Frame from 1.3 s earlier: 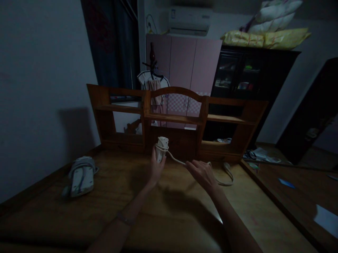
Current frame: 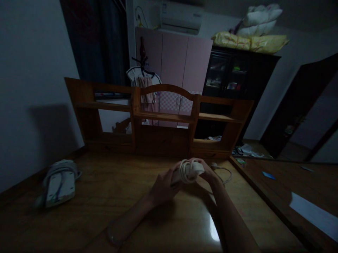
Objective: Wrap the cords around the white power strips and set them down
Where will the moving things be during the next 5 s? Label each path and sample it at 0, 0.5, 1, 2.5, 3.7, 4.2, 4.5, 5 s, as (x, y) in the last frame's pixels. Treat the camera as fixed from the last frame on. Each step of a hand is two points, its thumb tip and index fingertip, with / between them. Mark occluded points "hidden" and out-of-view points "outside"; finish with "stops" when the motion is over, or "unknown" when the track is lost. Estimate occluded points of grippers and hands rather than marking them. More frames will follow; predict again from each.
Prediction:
white power strip with cord: (185, 173) (165, 167) (169, 168) (168, 160) (190, 200) (182, 180) (176, 177) (167, 170)
left hand: (182, 183)/(181, 163) (169, 164)/(164, 155) (173, 167)/(168, 157) (168, 168)/(163, 154) (182, 208)/(186, 194) (181, 189)/(185, 172) (177, 179)/(177, 166) (170, 165)/(166, 160)
right hand: (192, 162)/(190, 165) (176, 165)/(177, 160) (180, 164)/(182, 156) (176, 168)/(179, 173) (179, 175)/(179, 175) (181, 163)/(183, 168) (181, 166)/(181, 169) (176, 165)/(178, 168)

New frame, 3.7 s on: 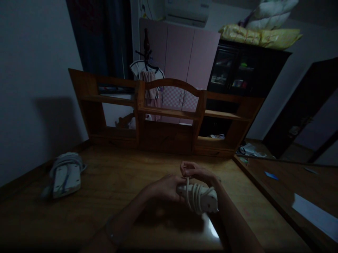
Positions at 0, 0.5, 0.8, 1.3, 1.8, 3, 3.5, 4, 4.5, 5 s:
white power strip with cord: (195, 197) (187, 177) (181, 174) (171, 166) (175, 162) (174, 163) (175, 162) stops
left hand: (187, 205)/(191, 191) (187, 186)/(190, 169) (182, 176)/(182, 163) (175, 161)/(170, 156) (178, 164)/(173, 156) (177, 163)/(168, 148) (177, 164)/(171, 149) (179, 168)/(168, 153) stops
right hand: (184, 172)/(184, 172) (186, 160)/(188, 165) (186, 163)/(185, 165) (180, 162)/(182, 165) (181, 159)/(179, 159) (180, 161)/(181, 160) (180, 161)/(184, 161) (179, 162)/(184, 163) (179, 162)/(184, 163) (179, 162)/(183, 167)

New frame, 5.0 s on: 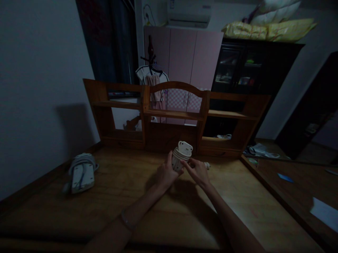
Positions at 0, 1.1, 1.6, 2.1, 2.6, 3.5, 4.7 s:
white power strip with cord: (180, 160) (172, 156) (172, 157) (197, 192) (201, 196) (188, 167) (185, 160)
left hand: (183, 169)/(172, 152) (176, 163)/(165, 148) (172, 165)/(165, 148) (195, 201)/(197, 183) (195, 209)/(196, 189) (191, 176)/(183, 158) (187, 169)/(179, 151)
right hand: (184, 161)/(188, 167) (188, 163)/(192, 172) (191, 162)/(187, 160) (191, 165)/(189, 161) (192, 178)/(189, 177) (190, 167)/(188, 164) (184, 162)/(186, 168)

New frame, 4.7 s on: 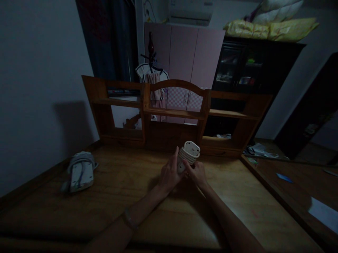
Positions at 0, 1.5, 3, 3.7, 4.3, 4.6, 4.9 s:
right hand: (185, 161)/(186, 167) (185, 162)/(187, 172) (186, 163)/(188, 173) (186, 163)/(188, 173) (185, 163)/(185, 168) (185, 162)/(187, 167) (185, 163)/(186, 165)

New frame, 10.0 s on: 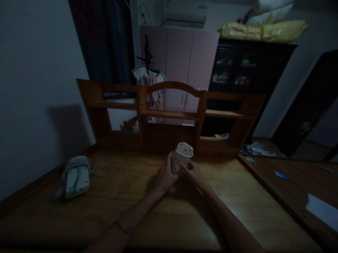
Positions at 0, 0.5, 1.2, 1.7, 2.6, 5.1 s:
white power strip with cord: (180, 160) (176, 157) (173, 162) (178, 159) (180, 168) (177, 169)
left hand: (182, 168)/(173, 152) (181, 164)/(169, 151) (178, 162)/(167, 152) (183, 169)/(170, 150) (179, 163)/(174, 154) (174, 159)/(170, 155)
right hand: (181, 164)/(181, 166) (189, 155)/(181, 159) (183, 162)/(186, 152) (180, 163)/(184, 154) (183, 164)/(184, 157) (181, 161)/(183, 158)

